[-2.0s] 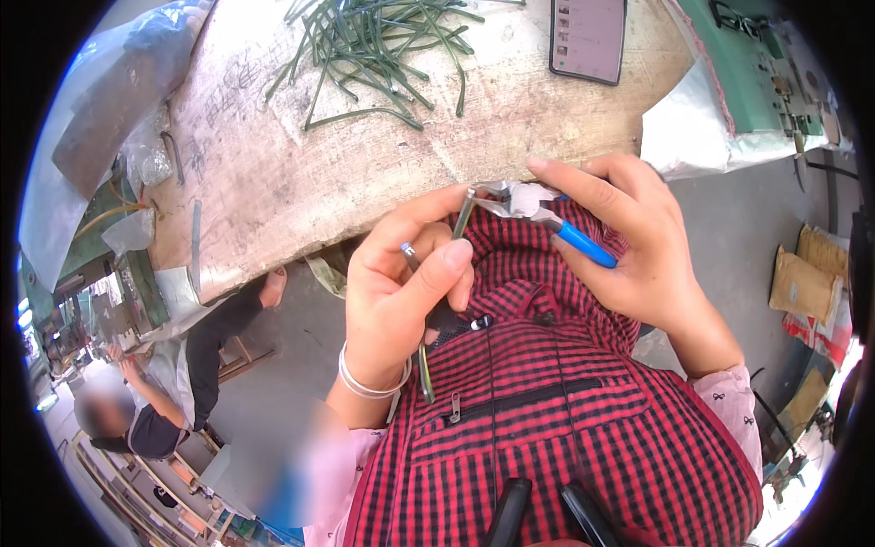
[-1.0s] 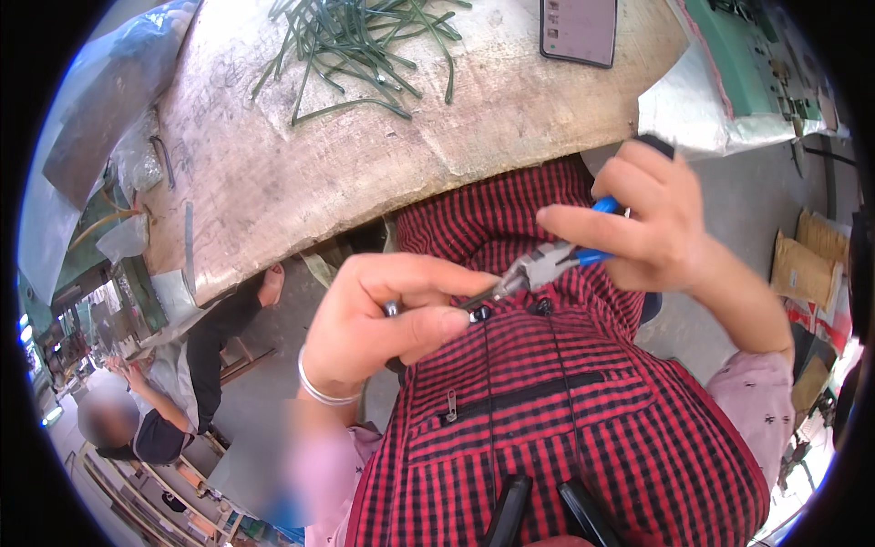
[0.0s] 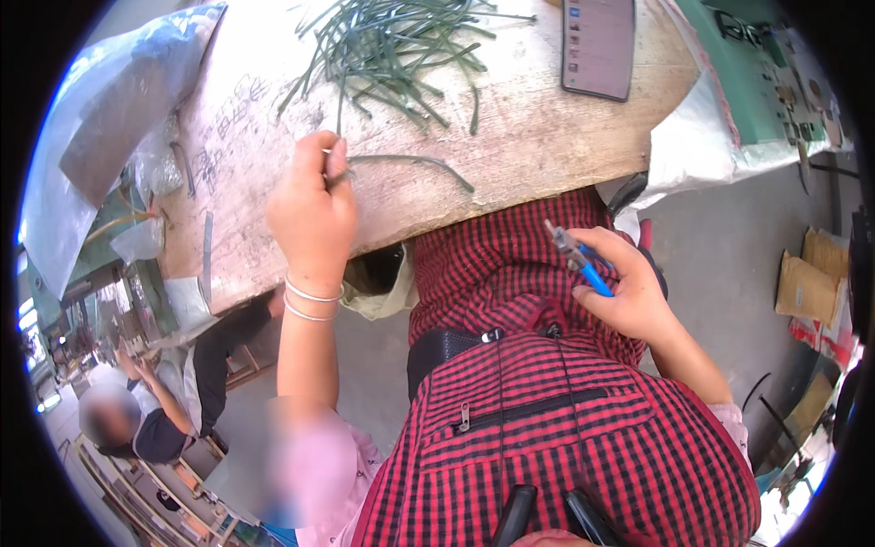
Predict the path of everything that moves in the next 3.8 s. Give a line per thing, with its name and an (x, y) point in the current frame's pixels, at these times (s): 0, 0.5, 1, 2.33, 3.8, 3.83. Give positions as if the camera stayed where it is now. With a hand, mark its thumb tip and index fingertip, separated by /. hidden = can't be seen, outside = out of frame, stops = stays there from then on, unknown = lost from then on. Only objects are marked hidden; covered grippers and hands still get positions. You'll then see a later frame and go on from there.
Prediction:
blue-handled cutting pliers: (574, 254) (570, 231) (578, 218) (561, 286) (583, 253) (577, 252)
bunch of green eyeglass temple arms: (332, 167) (359, 210) (471, 248) (431, 307) (302, 173) (298, 179)
green eyeglass temple arm: (407, 159) (409, 142) (485, 208) (420, 356) hidden hidden
left hand: (342, 150)/(341, 143) (371, 173)/(365, 162) (486, 229)/(482, 193) (490, 328)/(507, 312) (320, 157)/(309, 154) (312, 170)/(302, 167)
right hand: (584, 290)/(566, 237) (569, 282)/(545, 231) (570, 269)/(560, 196) (611, 233)/(550, 242) (587, 285)/(568, 241) (584, 284)/(566, 240)

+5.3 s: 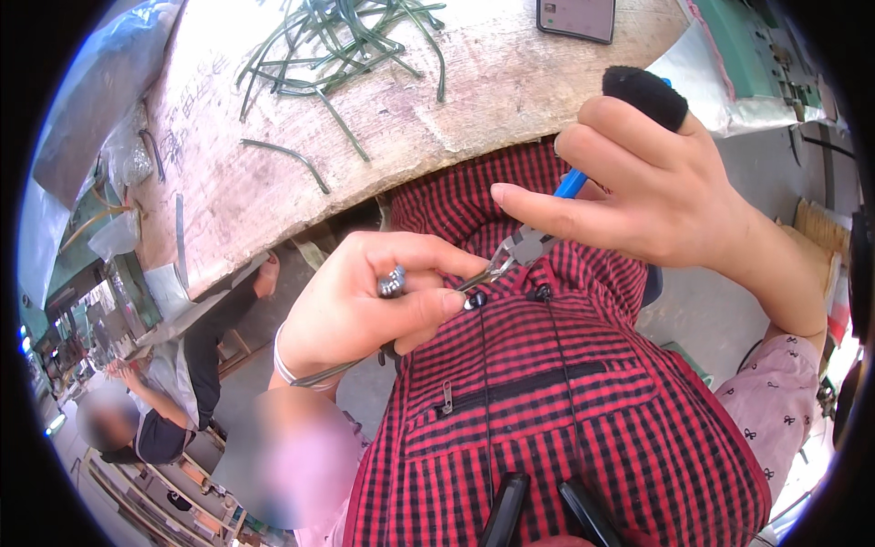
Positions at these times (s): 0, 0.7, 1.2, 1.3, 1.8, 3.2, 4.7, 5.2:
blue-handled cutting pliers: (533, 241) (574, 184) (539, 193) (521, 190) (547, 238) (589, 186) (545, 238) (559, 243)
bunch of green eyeglass temple arms: (391, 290) (243, 159) (382, 270) (383, 271) (384, 279) (329, 240) (399, 284) (407, 283)
green eyeglass temple arm: (291, 153) (292, 155) (418, 294) (424, 304) (387, 336) hidden hidden hidden
green eyeglass temple arm: (339, 122) (339, 122) (339, 122) (339, 122) (339, 122) (377, 166) (388, 345) (400, 342)
left hand: (462, 308)/(481, 269) (255, 148)/(241, 158) (430, 221)/(435, 174) (443, 233)/(449, 179) (450, 285)/(479, 254) (383, 182)/(378, 117) (470, 293)/(490, 266) (474, 292)/(500, 271)
right hand: (589, 194)/(515, 192) (559, 228)/(530, 181) (568, 220)/(530, 144) (566, 214)/(520, 138) (609, 196)/(540, 178) (571, 242)/(555, 162) (605, 201)/(551, 182) (593, 216)/(558, 200)

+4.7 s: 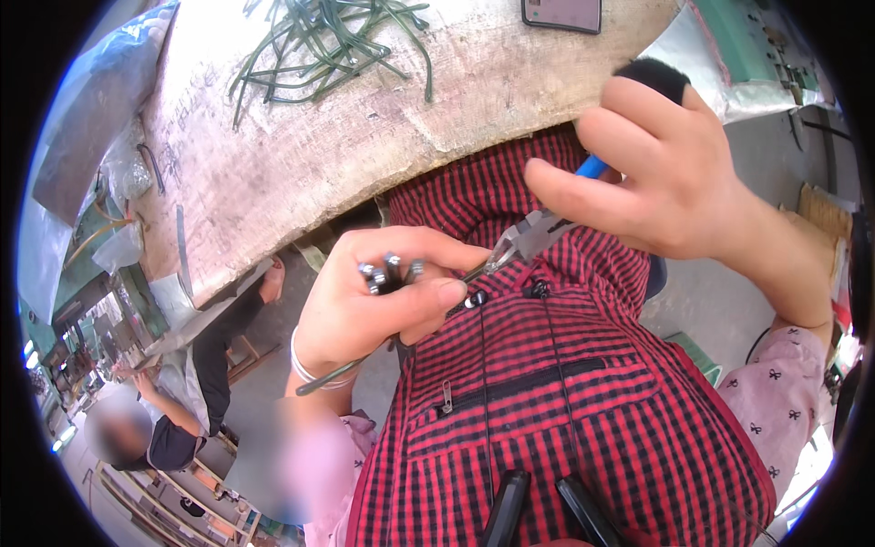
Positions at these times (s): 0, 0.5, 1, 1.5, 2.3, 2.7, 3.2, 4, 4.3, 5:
blue-handled cutting pliers: (539, 232) (555, 237) (547, 217) (536, 169) (502, 175) (519, 211) (531, 235) (550, 245) (569, 179) (548, 184)
bunch of green eyeglass temple arms: (391, 283) (400, 282) (314, 89) (263, 166) (378, 241) (367, 261) (405, 278) (410, 287) (218, 139) (300, 260)
green eyeglass temple arm: hidden hidden hidden (255, 123) (255, 123) (255, 123) (255, 123) (255, 123) (255, 123) (347, 254)
left hand: (463, 290)/(484, 262) (467, 290)/(494, 267) (323, 87)/(309, 79) (321, 119)/(327, 96) (428, 210)/(436, 171) (432, 246)/(455, 226) (465, 285)/(477, 270) (468, 288)/(485, 270) (233, 121)/(216, 139) (340, 215)/(348, 176)
right hand: (601, 193)/(542, 174) (589, 209)/(552, 193) (564, 237)/(537, 202) (532, 205)/(498, 180) (555, 204)/(506, 138) (586, 192)/(514, 167) (595, 194)/(529, 183) (589, 208)/(540, 194) (579, 215)/(550, 156) (560, 224)/(539, 167)

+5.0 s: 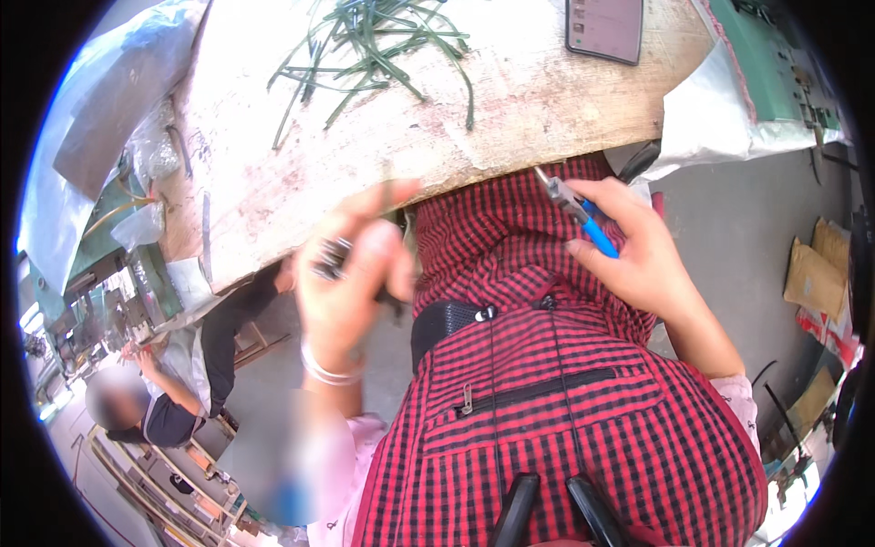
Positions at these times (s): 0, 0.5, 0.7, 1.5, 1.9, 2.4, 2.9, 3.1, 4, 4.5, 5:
blue-handled cutting pliers: (574, 208) (528, 218) (541, 228) (573, 284) (503, 447) (612, 192) (554, 205) (545, 212) (577, 267) (592, 242) (572, 243)
bunch of green eyeglass temple arms: (339, 260) (395, 263) (395, 266) (415, 312) (311, 132) (283, 89) (422, 259) (414, 250) (430, 282) (438, 283) (257, 165)
green eyeglass temple arm: (390, 260) (419, 317) (402, 329) (426, 362) hidden hidden hidden hidden hidden hidden hidden
green eyeglass temple arm: (291, 105) (291, 105) (291, 105) (291, 105) (312, 117) (333, 128) (443, 318) (425, 328) (414, 349) hidden hidden
green eyeglass temple arm: hidden hidden hidden hidden hidden hidden (310, 106) (310, 106) (310, 106) (310, 106) (266, 99)
left hand: (381, 221)/(390, 185) (455, 247)/(471, 205) (456, 264)/(481, 237) (484, 324)/(508, 294) (337, 111)/(323, 102) (298, 83)/(294, 93) (484, 235)/(495, 196) (476, 235)/(486, 203) (498, 300)/(517, 276) (473, 273)/(478, 250) (263, 152)/(254, 143)
right hand: (581, 246)/(568, 191) (586, 244)/(530, 176) (611, 231)/(544, 182) (606, 251)/(565, 234) (563, 432)/(495, 349) (605, 294)/(560, 199) (593, 232)/(556, 161) (601, 239)/(549, 170) (615, 245)/(569, 230) (602, 248)/(573, 214) (559, 289)/(539, 233)

